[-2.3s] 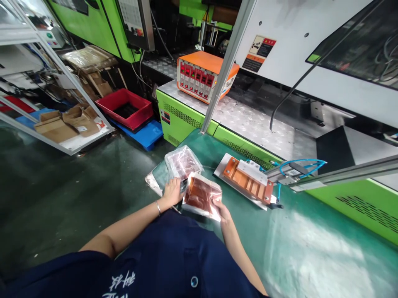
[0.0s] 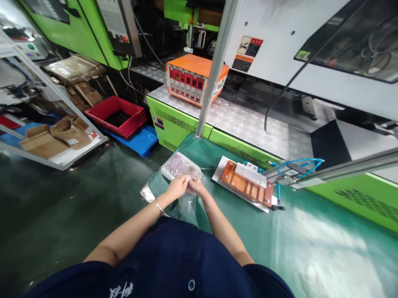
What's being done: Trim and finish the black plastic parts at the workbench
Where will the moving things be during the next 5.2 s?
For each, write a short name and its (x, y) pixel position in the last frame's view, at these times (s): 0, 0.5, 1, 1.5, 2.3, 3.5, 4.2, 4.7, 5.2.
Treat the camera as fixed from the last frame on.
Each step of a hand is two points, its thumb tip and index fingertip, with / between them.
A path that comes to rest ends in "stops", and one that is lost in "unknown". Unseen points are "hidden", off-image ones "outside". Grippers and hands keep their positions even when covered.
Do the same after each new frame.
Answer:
clear plastic bag of films: (182, 171) (183, 172) (183, 173) (187, 172) (180, 185) (187, 186) (186, 186) (191, 189) (195, 189)
left hand: (185, 181)/(188, 180) (185, 195)/(191, 189) (187, 189)/(187, 192) (185, 171)/(185, 172) (168, 172)/(162, 162) (184, 173)/(184, 175) (185, 175)/(182, 176) (184, 178)/(184, 176) (183, 186)/(188, 188)
right hand: (186, 178)/(187, 182) (202, 181)/(206, 176) (202, 182)/(201, 184) (202, 174)/(202, 178) (190, 173)/(191, 173) (181, 186)/(191, 192) (189, 186)/(192, 181) (184, 198)/(180, 196) (185, 202)/(181, 203)

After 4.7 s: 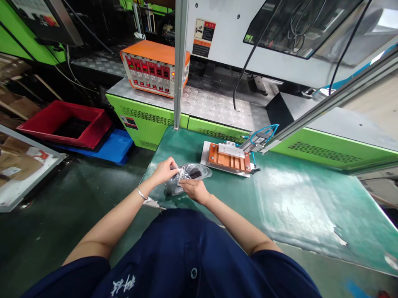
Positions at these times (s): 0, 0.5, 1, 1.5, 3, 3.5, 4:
clear plastic bag of films: (187, 178) (190, 177) (189, 177) (183, 179) (178, 172) (185, 160) (187, 160)
left hand: (177, 170)/(176, 168) (178, 178)/(183, 178) (179, 185)/(183, 177) (170, 167)/(166, 156) (169, 178)/(168, 170) (172, 167)/(174, 157) (174, 187)/(175, 173)
right hand: (182, 188)/(177, 188) (183, 192)/(180, 194) (199, 183)/(193, 180) (199, 181)/(196, 172) (191, 165)/(185, 159) (196, 176)/(195, 170) (209, 184)/(208, 177)

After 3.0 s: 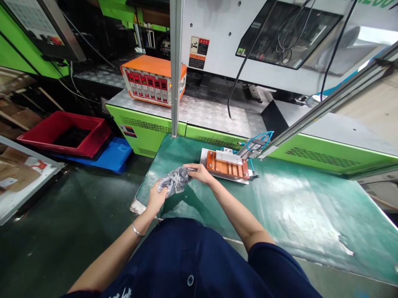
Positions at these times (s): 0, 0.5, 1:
clear plastic bag of films: (175, 180) (183, 168) (184, 167)
left hand: (165, 187)/(165, 178) (169, 175)/(172, 165) (171, 196)/(172, 181)
right hand: (187, 173)/(182, 168) (194, 184)/(193, 177) (206, 192)/(205, 185)

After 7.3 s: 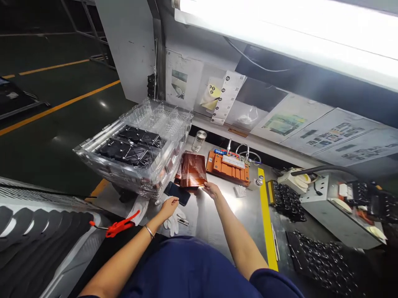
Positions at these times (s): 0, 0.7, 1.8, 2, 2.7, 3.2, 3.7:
glossy copper film sheet: hidden (208, 175) (220, 212) (220, 211) (219, 210) (220, 211) (226, 188)
glossy copper film sheet: hidden (192, 163) (192, 173) (192, 175) (189, 199) (194, 167) (193, 169)
left hand: (178, 201)/(179, 199) (191, 180)/(194, 181) unknown

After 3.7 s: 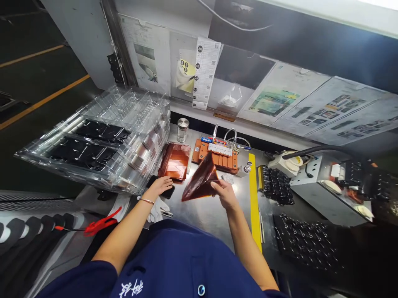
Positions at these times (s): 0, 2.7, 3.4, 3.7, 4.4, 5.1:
glossy copper film sheet: (202, 180) (175, 160) stops
slim metal trimming knife: (262, 228) (262, 228) (262, 228) (262, 228) (254, 236) (247, 246)
left hand: (170, 177)/(171, 177) (204, 248)/(216, 246) (192, 222)/(190, 212) (161, 209)/(154, 202) (165, 213)/(162, 212) (222, 250)/(217, 237)

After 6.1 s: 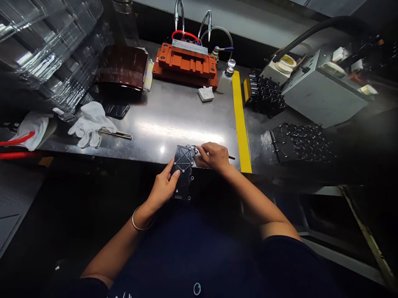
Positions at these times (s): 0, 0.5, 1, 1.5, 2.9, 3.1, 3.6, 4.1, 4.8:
black ribbed plastic part: (183, 171) (182, 170) (182, 170) (182, 171) (183, 170) (183, 173) (170, 182) (165, 196) (156, 218)
slim metal trimming knife: (215, 152) (214, 150) (216, 159) (216, 165) (214, 174) (212, 163) (196, 182) (179, 202) (180, 209)
left hand: (179, 172)/(174, 159) (179, 171)/(174, 157) (178, 171)/(174, 157) (178, 171)/(174, 156) (180, 171)/(174, 157) (180, 175)/(179, 158) (145, 199)/(138, 184) unknown
right hand: (197, 148)/(200, 152) (198, 147)/(201, 151) (195, 160)/(203, 164) (196, 160)/(201, 166) (197, 165)/(200, 172) (200, 161)/(201, 164) (188, 191)/(187, 183) (177, 205)/(174, 205) (177, 208)/(175, 206)

